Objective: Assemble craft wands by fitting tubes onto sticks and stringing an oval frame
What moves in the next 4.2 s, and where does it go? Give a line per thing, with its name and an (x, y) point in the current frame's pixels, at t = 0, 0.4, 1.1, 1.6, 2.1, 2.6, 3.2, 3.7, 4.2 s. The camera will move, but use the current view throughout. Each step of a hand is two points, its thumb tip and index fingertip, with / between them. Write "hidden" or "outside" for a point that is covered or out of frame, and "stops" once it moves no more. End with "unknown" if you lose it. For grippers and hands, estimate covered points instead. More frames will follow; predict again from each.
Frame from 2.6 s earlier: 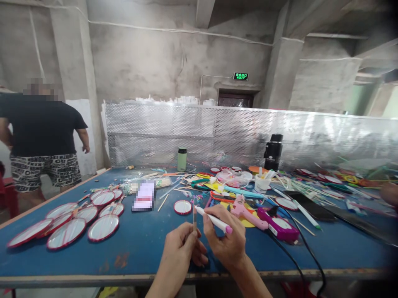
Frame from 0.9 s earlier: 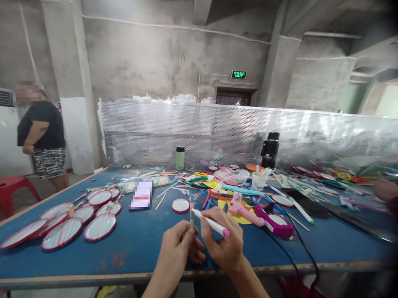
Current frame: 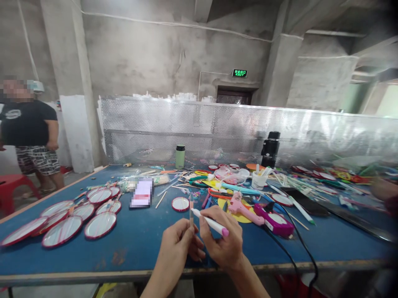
right hand: (204, 219)/(200, 220) (204, 219)/(201, 220) (205, 213)/(200, 215) (203, 210)/(199, 211) (205, 211)/(202, 212) (203, 216)/(200, 217) stops

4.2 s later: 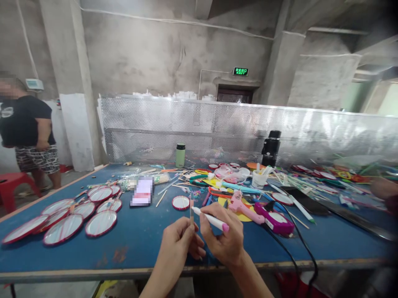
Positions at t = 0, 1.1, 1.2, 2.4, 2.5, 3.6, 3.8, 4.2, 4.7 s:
white marker with pink end: (210, 218) (211, 212) (210, 211) (212, 216) (210, 216) (210, 211) (209, 210) (209, 213) (218, 204)
right hand: (204, 217)/(201, 218) (205, 209)/(201, 210) (205, 209)/(201, 210) (204, 213)/(202, 214) (205, 214)/(202, 215) (205, 210)/(202, 211) (204, 209)/(200, 209) (203, 213)/(200, 213) (219, 202)/(217, 207)

